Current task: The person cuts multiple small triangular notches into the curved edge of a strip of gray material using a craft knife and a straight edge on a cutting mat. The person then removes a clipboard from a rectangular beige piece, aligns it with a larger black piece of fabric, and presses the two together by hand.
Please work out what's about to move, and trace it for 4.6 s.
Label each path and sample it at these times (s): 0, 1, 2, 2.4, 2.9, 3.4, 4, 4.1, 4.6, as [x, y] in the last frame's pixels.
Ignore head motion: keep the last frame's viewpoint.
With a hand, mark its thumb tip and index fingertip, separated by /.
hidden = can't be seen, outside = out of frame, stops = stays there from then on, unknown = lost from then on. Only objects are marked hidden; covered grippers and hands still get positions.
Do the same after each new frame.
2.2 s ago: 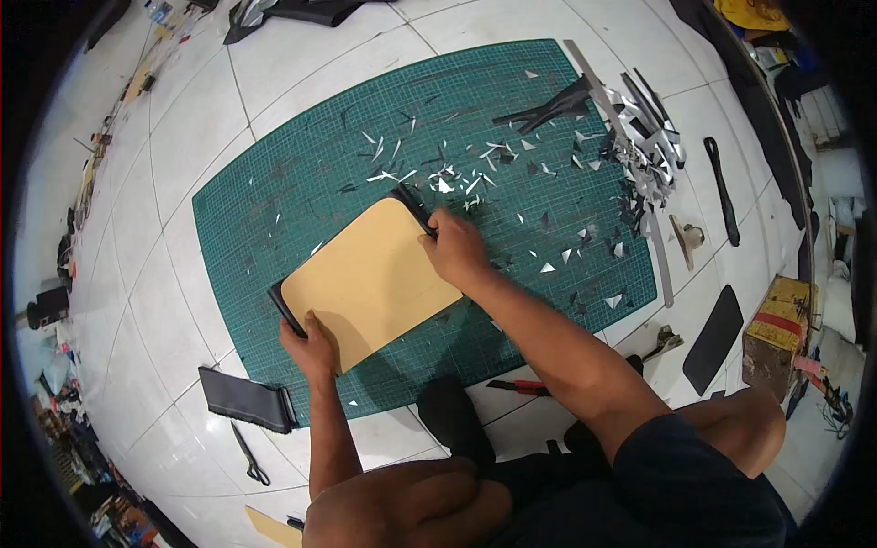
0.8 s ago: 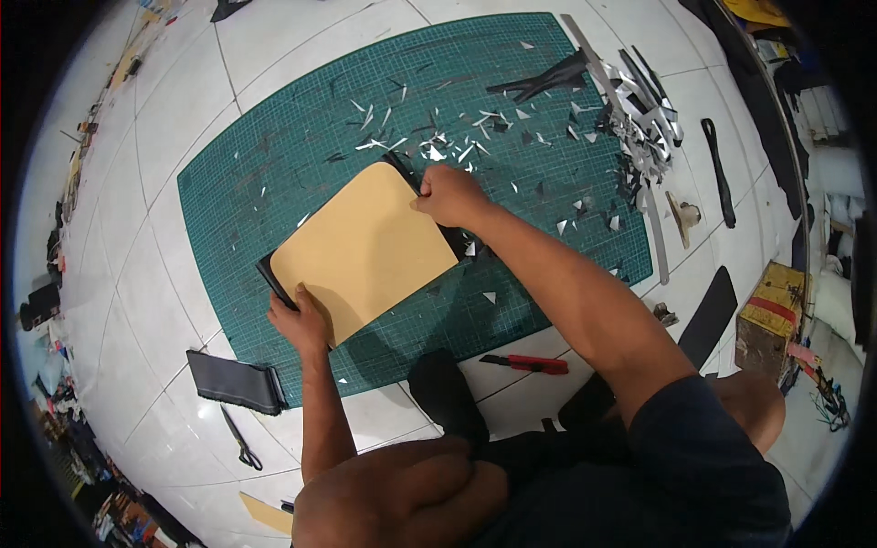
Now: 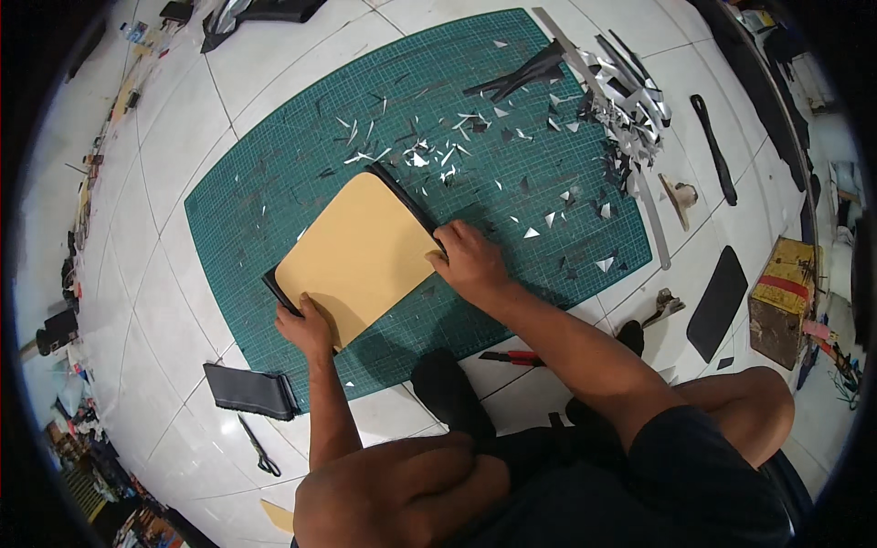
black fabric sheet stack: [407, 201] [399, 179] [400, 177] [398, 178] [397, 183] [399, 180] [397, 180] [397, 180] [399, 193]
left hand: [302, 292]/[277, 297] [306, 292]/[281, 297] [309, 286]/[287, 296] [312, 289]/[285, 298] [379, 318]/[362, 272] [372, 302]/[363, 271] [375, 311]/[363, 271] stops
right hand: [432, 252]/[439, 231] [430, 238]/[402, 211] [434, 233]/[405, 207] [427, 230]/[406, 208] [428, 231]/[405, 208] [422, 229]/[403, 208] [414, 227]/[405, 210] [413, 229]/[404, 211] [400, 268]/[390, 253]

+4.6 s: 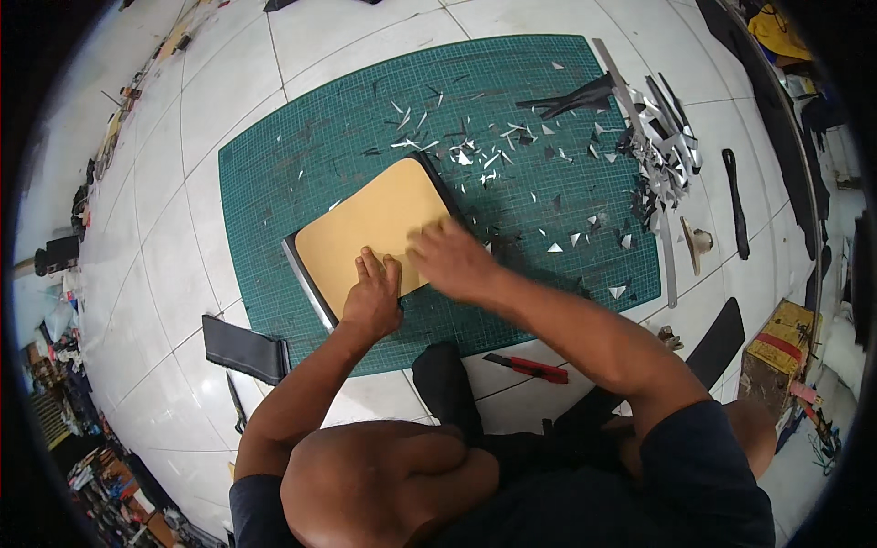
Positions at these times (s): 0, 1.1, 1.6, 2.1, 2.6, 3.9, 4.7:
black fabric sheet stack: [438, 185] [454, 202] [452, 199] [452, 199] [450, 198] [454, 204] [456, 203]
large worn metal bulldog clip: [695, 242] [695, 242] [695, 242] [695, 242] [695, 242] [462, 317] [429, 291]
right hand: [426, 256]/[419, 241] [427, 280]/[428, 270] [427, 277]/[429, 270] [424, 278]/[427, 270] [423, 278]/[427, 271] [475, 318]/[482, 302] [442, 304]/[441, 315]

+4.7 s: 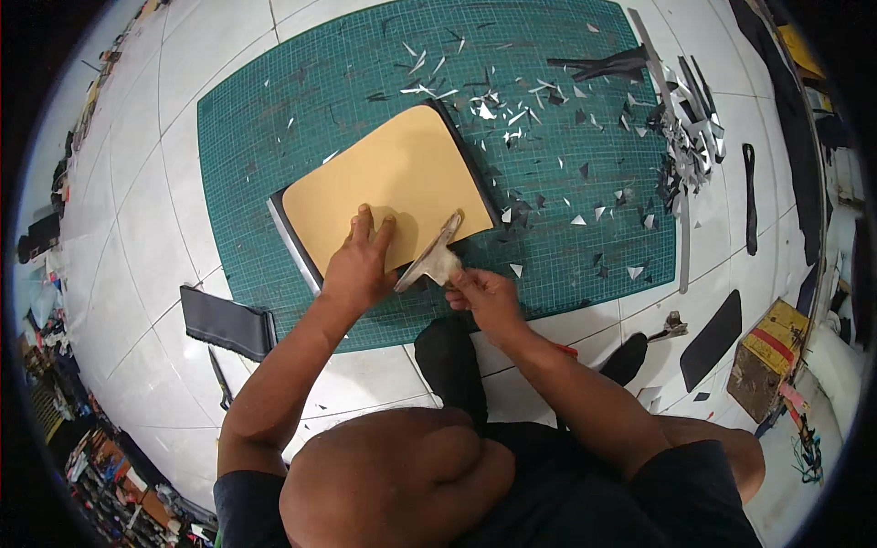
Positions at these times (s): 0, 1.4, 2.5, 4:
black fabric sheet stack: [469, 162] [458, 164] [481, 162] [315, 256]
large worn metal bulldog clip: [434, 258] [424, 253] [413, 246] [413, 246]
large shiny metal bulldog clip: [671, 327] [671, 327] [672, 292] [330, 111]
left hand: [386, 273]/[387, 214] [386, 269]/[383, 214] [332, 187]/[316, 155] [313, 214]/[309, 205]
right hand: [449, 273]/[445, 285] [417, 268]/[415, 287] [678, 301]/[683, 289] [328, 51]/[341, 86]

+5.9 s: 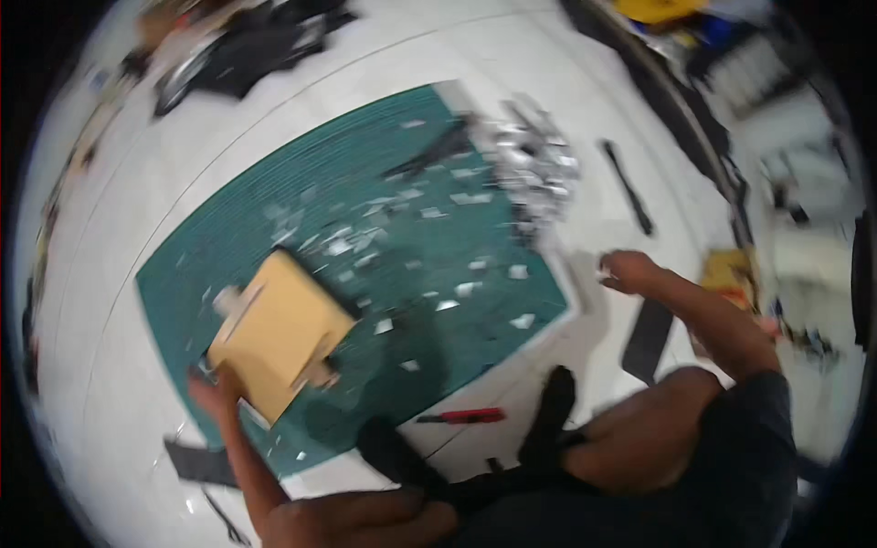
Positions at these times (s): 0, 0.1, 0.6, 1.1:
long steel ruler: [518, 199] [518, 199] [522, 188] [524, 173]
left hand: [225, 347]/[206, 344] [243, 348]/[213, 332] [327, 298]/[290, 253] [332, 300]/[291, 254]
right hand: [603, 283]/[601, 270] [616, 270]/[619, 262] [570, 289]/[577, 270] [578, 273]/[584, 270]

